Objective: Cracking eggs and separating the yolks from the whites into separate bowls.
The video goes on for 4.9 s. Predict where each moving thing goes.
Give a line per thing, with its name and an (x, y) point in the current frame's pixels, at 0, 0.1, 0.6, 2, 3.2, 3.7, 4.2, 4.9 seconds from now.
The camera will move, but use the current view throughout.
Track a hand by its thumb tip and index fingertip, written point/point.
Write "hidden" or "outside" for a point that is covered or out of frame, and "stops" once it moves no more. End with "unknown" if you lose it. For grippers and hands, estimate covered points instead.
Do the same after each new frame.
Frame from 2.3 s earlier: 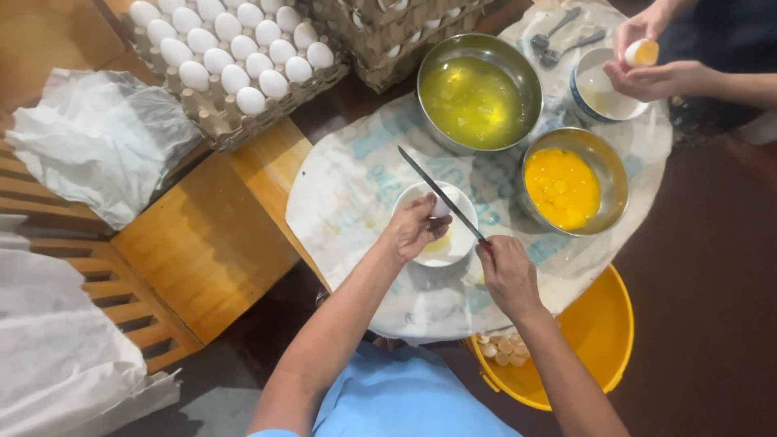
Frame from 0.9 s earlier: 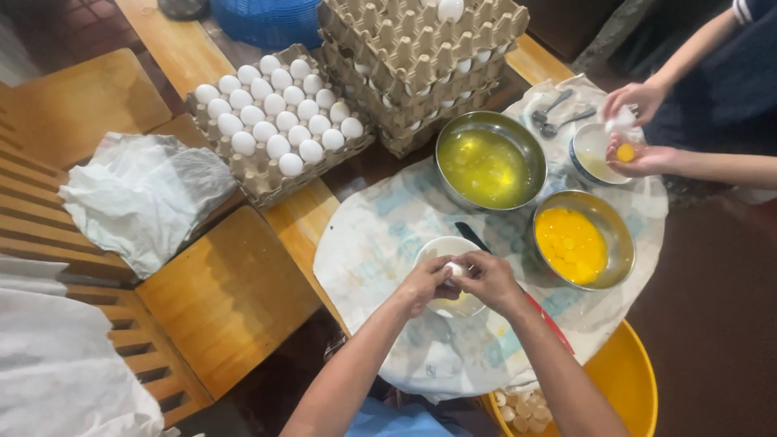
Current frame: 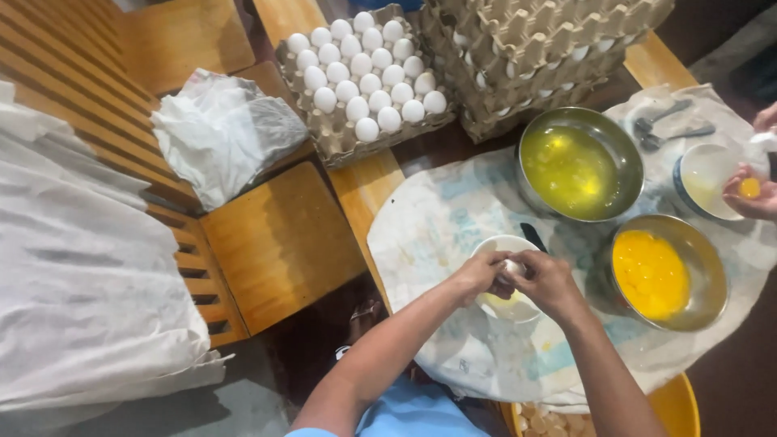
white egg: (512, 267) (513, 268) (518, 266) (528, 265) hidden hidden (731, 385) hidden
egg yolk: hidden hidden (515, 269) (530, 265) (537, 279) (535, 271) (525, 280) (528, 271)
left hand: (508, 262)/(517, 257) (508, 263)/(517, 257) (508, 260)/(516, 252) (525, 256)/(537, 251) (492, 273)/(500, 259) (498, 267)/(516, 251) (733, 400)/(743, 369) (517, 245)/(523, 257)
right hand: (508, 275)/(510, 258) (510, 276)/(511, 258) (520, 266)/(523, 254) (562, 301)/(562, 273) (539, 297)/(534, 263) (533, 292)/(526, 261) (526, 299)/(521, 267) (536, 288)/(525, 256)

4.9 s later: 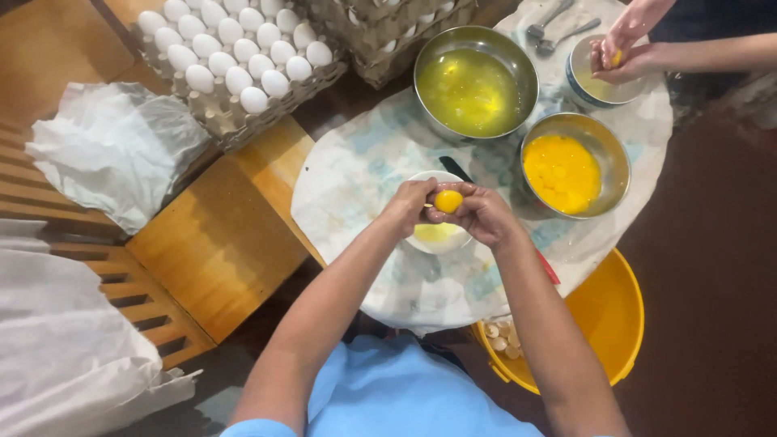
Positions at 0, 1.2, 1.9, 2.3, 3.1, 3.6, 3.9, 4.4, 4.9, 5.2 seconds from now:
egg yolk: (448, 200) (441, 206) (436, 205) (434, 204) (427, 209) (444, 202) (450, 196) (450, 197) (433, 205) (434, 201)
left hand: (433, 179)/(443, 189) (449, 186)/(457, 194) (434, 178)/(442, 188) (430, 182)/(448, 193) (430, 183)/(442, 195) (451, 183)/(450, 181) (432, 166)/(435, 168) (443, 174)/(447, 181) (434, 179)/(449, 191) (445, 177)/(452, 189)
right hand: (457, 214)/(441, 186) (448, 220)/(445, 193) (455, 214)/(437, 186) (473, 194)/(442, 176) (466, 194)/(460, 177) (444, 214)/(446, 191) (454, 213)/(442, 185) (464, 203)/(448, 177) (478, 187)/(447, 167) (456, 170)/(448, 182)

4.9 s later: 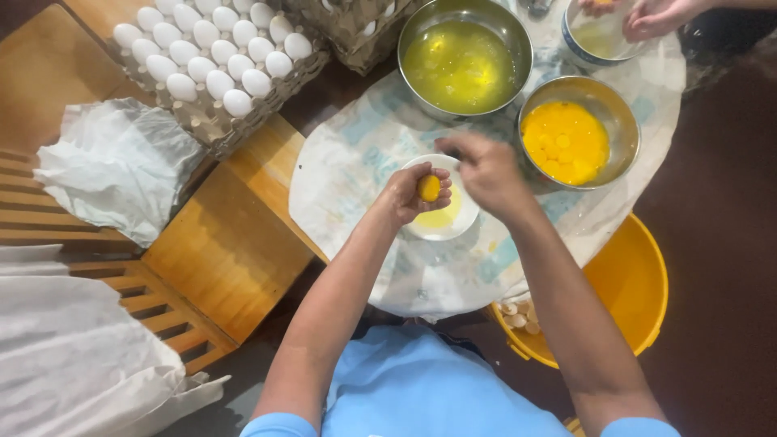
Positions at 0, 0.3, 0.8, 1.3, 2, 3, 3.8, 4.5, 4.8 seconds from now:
egg yolk: (430, 188) (430, 185) (443, 186) (448, 167) (421, 185) (431, 181) (461, 178) (472, 170) (582, 129)
left hand: (428, 161)/(444, 172) (438, 158)/(447, 170) (422, 149)/(423, 153) (424, 150)/(434, 155) (426, 163)/(434, 170) (425, 155)/(442, 162) (415, 153)/(422, 156) (420, 177)/(427, 173) (442, 167)/(449, 171)
right hand: (471, 166)/(436, 149) (449, 149)/(442, 164) (453, 151)/(430, 168) (462, 133)/(433, 154) (446, 148)/(439, 152) (448, 129)/(441, 143) (472, 151)/(449, 160) (489, 143)/(471, 147) (597, 98)/(590, 103)

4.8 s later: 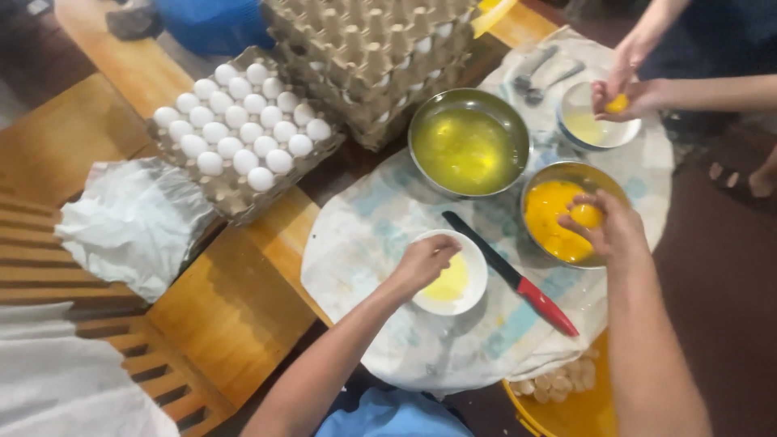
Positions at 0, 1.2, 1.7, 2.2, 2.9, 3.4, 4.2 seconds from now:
small white bowl: (444, 272) (442, 276) (447, 237) (487, 165) (498, 145) (483, 214) (448, 280)
white egg: hidden hidden hidden hidden (416, 147) (428, 194) (452, 269)
right hand: (598, 190)/(591, 192) (467, 279)/(476, 277) (469, 241)/(474, 240) (512, 181)/(519, 177) (536, 140)/(535, 136) (514, 220)/(518, 215) (527, 291)/(535, 290)

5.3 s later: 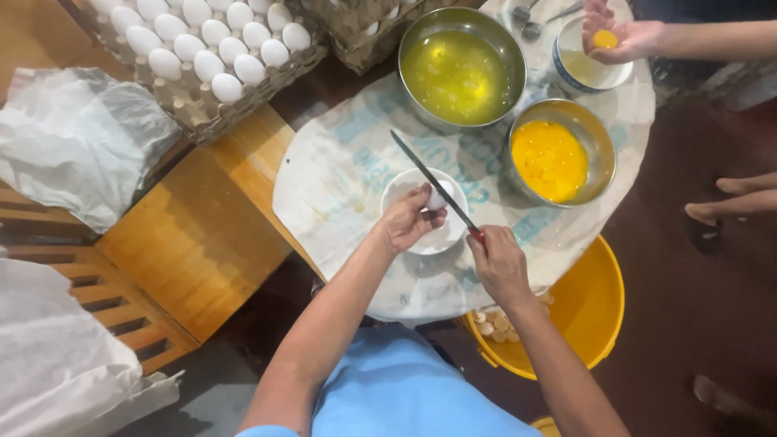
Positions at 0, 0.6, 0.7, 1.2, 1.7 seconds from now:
knife with black blade and red handle: (454, 206) (491, 218) stops
left hand: (431, 191)/(438, 192) (444, 198)/(445, 198) (447, 201)/(449, 200) (439, 202)/(439, 197) (427, 200)/(439, 201)
right hand: (468, 240)/(476, 241) (499, 238)/(515, 229) (477, 225)/(497, 208) (431, 220)/(436, 198) (426, 211)/(424, 197)

